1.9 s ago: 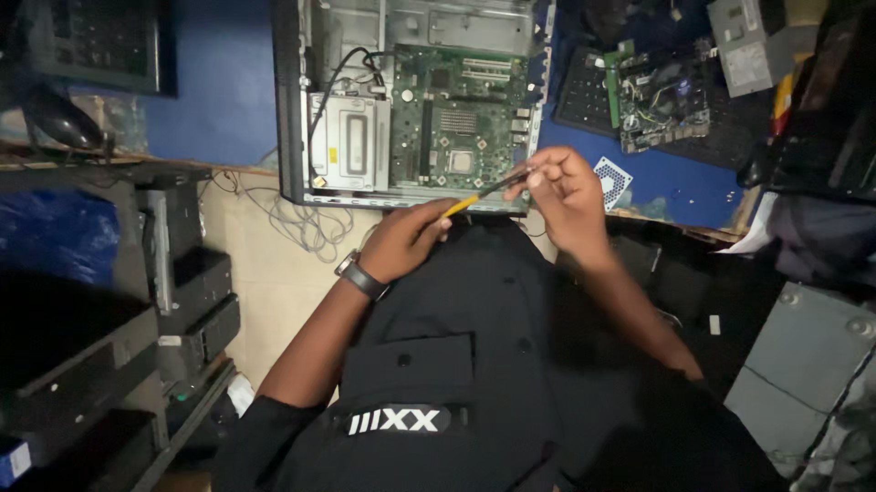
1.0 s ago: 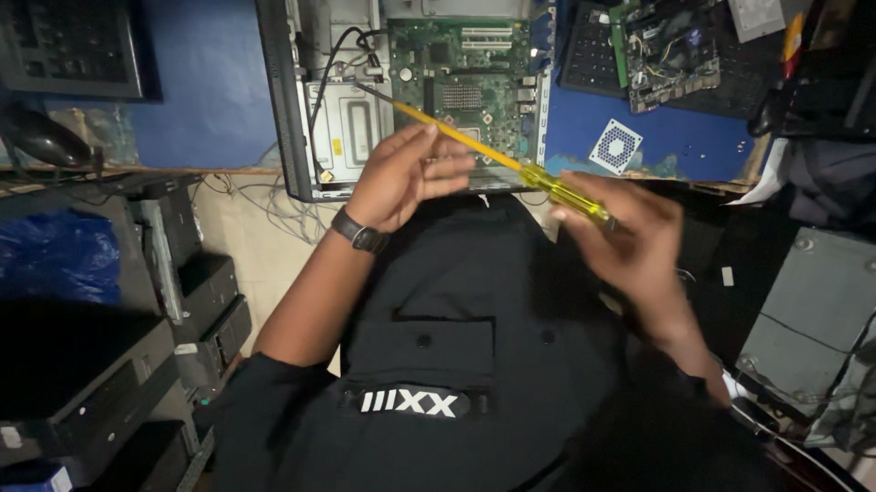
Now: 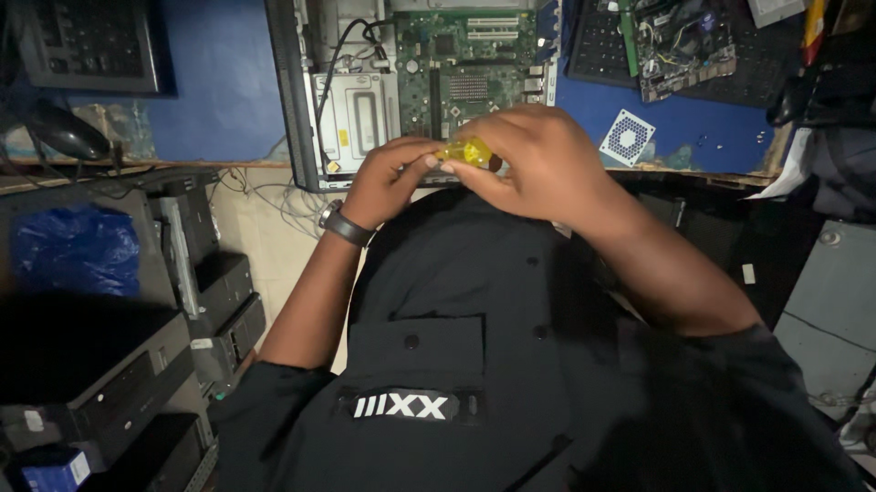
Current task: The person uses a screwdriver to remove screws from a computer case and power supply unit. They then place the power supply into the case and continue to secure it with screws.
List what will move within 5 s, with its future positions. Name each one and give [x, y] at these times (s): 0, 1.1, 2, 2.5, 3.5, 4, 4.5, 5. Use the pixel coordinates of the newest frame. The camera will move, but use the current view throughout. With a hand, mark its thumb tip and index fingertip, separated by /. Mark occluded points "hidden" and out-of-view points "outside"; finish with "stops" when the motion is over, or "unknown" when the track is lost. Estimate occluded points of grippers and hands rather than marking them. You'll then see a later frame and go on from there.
long yellow screwdriver: [463, 152] [453, 149] [415, 168] [421, 169] [413, 171] hidden hidden hidden
left hand: [435, 159]/[446, 148] [430, 159]/[441, 149] [418, 184]/[419, 147] [429, 197]/[424, 159] [425, 182]/[420, 147] [432, 182]/[426, 156] [424, 182]/[434, 143] [423, 177]/[430, 132]
right hand: [453, 169]/[465, 141] [438, 164]/[452, 139] [401, 186]/[420, 153] [404, 186]/[442, 155] [391, 182]/[430, 157] [393, 172]/[432, 157] [406, 184]/[438, 160] [455, 190]/[426, 151]

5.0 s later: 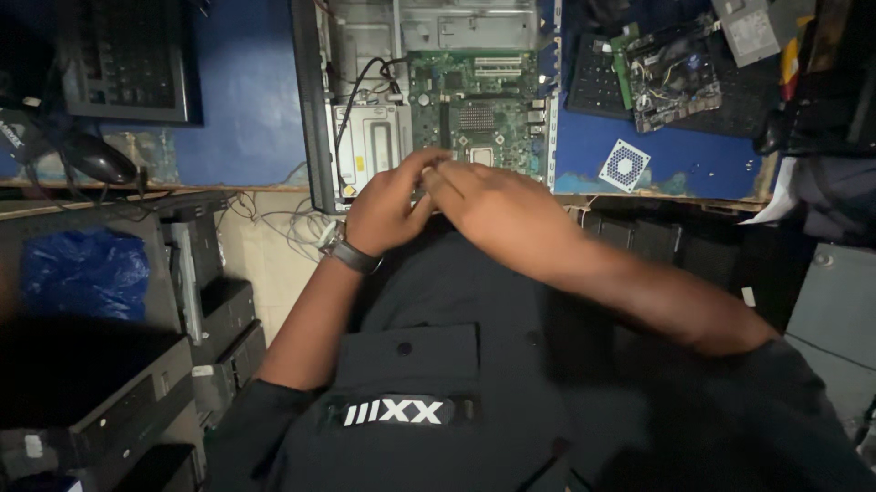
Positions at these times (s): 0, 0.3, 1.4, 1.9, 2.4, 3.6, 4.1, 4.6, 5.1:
long yellow screwdriver: hidden hidden [468, 197] [557, 154] [537, 108] [570, 188] [560, 192] [552, 192] [535, 117]
left hand: [432, 197]/[439, 155] [441, 193]/[441, 167] [452, 186]/[445, 163] [458, 169]/[446, 159] [564, 110]/[573, 124] [563, 198]/[556, 189] [551, 205]/[546, 192] [550, 203]/[542, 193] [544, 125]/[554, 125]
right hand: [464, 207]/[438, 170] [453, 200]/[437, 171] [455, 202]/[458, 181] [635, 212]/[653, 190] [615, 201]/[610, 186] [679, 149]/[675, 149] [650, 159]/[645, 156] [646, 147]/[638, 141] [611, 187]/[608, 150]

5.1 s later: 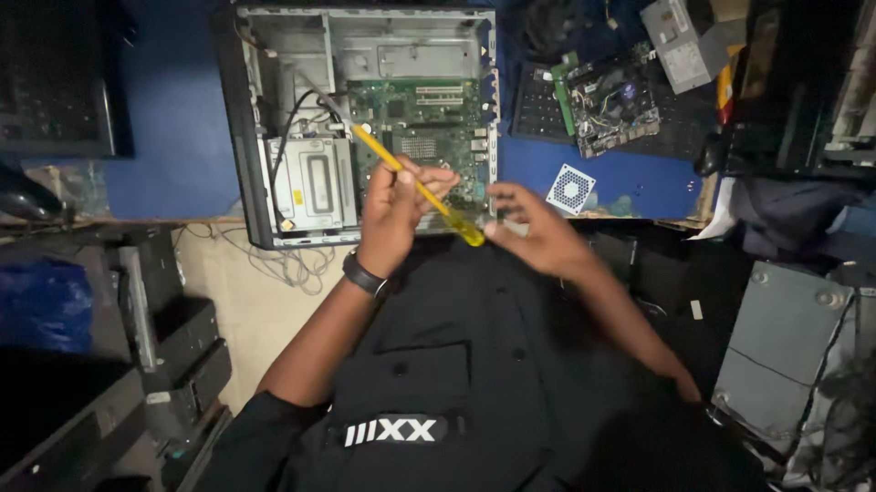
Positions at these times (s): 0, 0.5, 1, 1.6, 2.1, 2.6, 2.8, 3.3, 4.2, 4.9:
long yellow screwdriver: [397, 165] [432, 176] [455, 178] [399, 112] [393, 135] [393, 136] [390, 135] [392, 137] [390, 130] [378, 103]
left hand: [406, 173]/[419, 172] [426, 173]/[438, 170] [425, 179]/[432, 148] [385, 115]/[394, 107] [389, 142]/[392, 133] [389, 141]/[393, 135] [388, 142]/[390, 136] [389, 143]/[392, 133] [384, 139]/[395, 124] [387, 135]/[380, 100]
right hand: [490, 227]/[489, 190] [494, 250]/[499, 228] [504, 225]/[504, 199] [416, 134]/[425, 102] [406, 141]/[410, 96] [400, 142]/[392, 97] [398, 145]/[387, 102] [394, 147]/[382, 104] [367, 149]/[417, 134] [346, 103]/[400, 95]

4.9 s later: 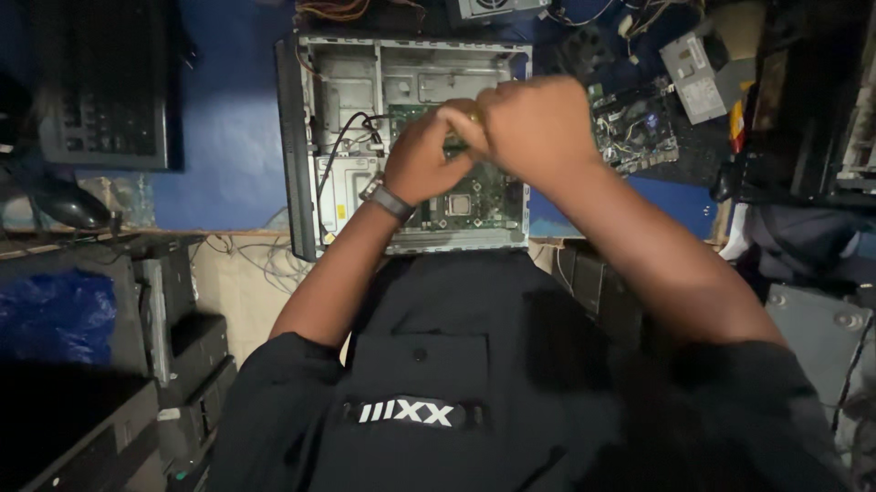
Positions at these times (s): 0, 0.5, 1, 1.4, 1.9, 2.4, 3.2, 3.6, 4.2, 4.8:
long yellow screwdriver: [474, 120] hidden hidden hidden hidden [529, 139] [566, 163] [535, 177] [524, 188] [555, 211]
open computer case: [408, 148] [408, 148] [408, 148] [408, 148] [408, 148] [373, 138] [353, 144] [319, 135] [267, 106] [247, 134]
silver power supply with round fan grille: [501, 4] [501, 4] [501, 4] [501, 4] [501, 4] [501, 4] [501, 4] [501, 4] [501, 4] outside
left hand: [473, 151]/[470, 118] [467, 134]/[458, 112] [460, 132]/[459, 116] [444, 124]/[440, 113] [440, 138]/[426, 85] [342, 227]/[295, 237] [331, 231]/[312, 218] [256, 202]/[237, 186] [232, 102]/[180, 68] outside
right hand: [452, 118]/[499, 112] [438, 108]/[475, 105] [443, 97]/[465, 97] [464, 122]/[454, 98] [438, 140]/[448, 106] [608, 141]/[609, 142] [525, 236]/[523, 217] [505, 250]/[508, 236] [515, 242]/[516, 242] [533, 255]/[536, 259]

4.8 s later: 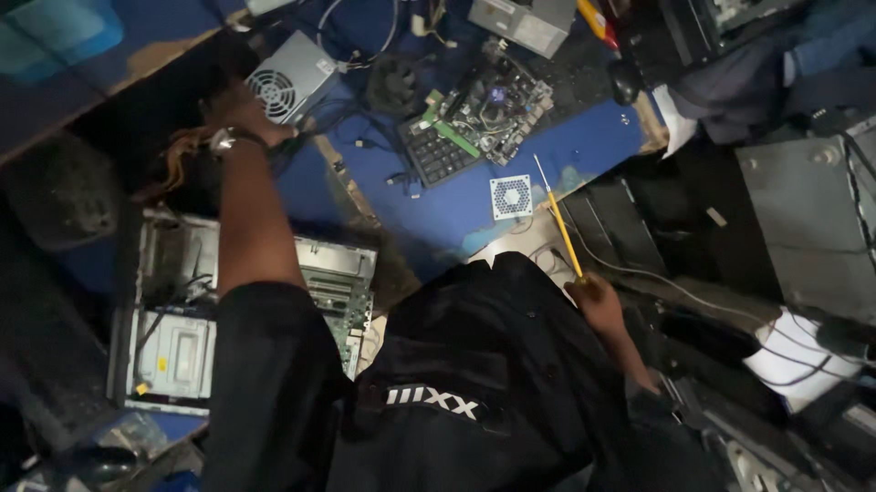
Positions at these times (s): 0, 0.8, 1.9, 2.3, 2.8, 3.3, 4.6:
long yellow screwdriver: [564, 232] [543, 197] [628, 187] [649, 189] [643, 213] [615, 200] [573, 211]
silver power supply with round fan grille: [290, 79] [422, 263] [608, 405] [598, 396] [621, 421] [593, 376] [555, 315]
left hand: [293, 133]/[230, 68] [332, 230]/[314, 176] [534, 383]/[521, 350] [485, 368]/[476, 326] [515, 405]/[509, 367] [514, 394]/[493, 342] [504, 333]/[479, 306]
right hand: [568, 287]/[573, 288] [561, 267]/[568, 270] [600, 319]/[577, 261] [604, 336]/[583, 267] [636, 351]/[600, 288] [610, 326]/[587, 257] [594, 276]/[569, 246]

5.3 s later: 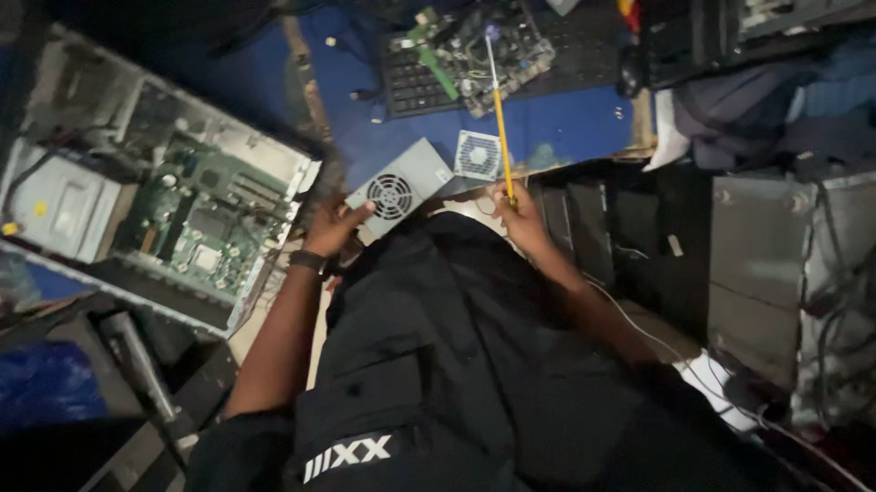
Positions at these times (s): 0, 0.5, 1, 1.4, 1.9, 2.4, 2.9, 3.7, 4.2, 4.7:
long yellow screwdriver: [502, 137] [603, 92] [548, 84] [584, 76] [527, 157] [479, 207] [462, 174] [469, 191] [485, 206] [518, 210]
silver power supply with round fan grille: [400, 189] [409, 173] stops
left hand: [370, 206]/[360, 192] [377, 190]/[367, 179] [352, 197]/[332, 172] [381, 198]/[382, 186] [459, 207]/[470, 200] [455, 206]/[463, 199] [373, 163]/[383, 159] [340, 159]/[344, 149] [352, 177]/[354, 171] [403, 197]/[407, 190]
right hand: [496, 194]/[494, 192] [570, 140]/[576, 134] [557, 132]/[560, 126] [558, 129]/[561, 125] [472, 205]/[477, 198] [470, 212]/[475, 197] [506, 220]/[503, 193] [518, 223]/[510, 197] [554, 246]/[551, 215] [609, 241]/[615, 199]

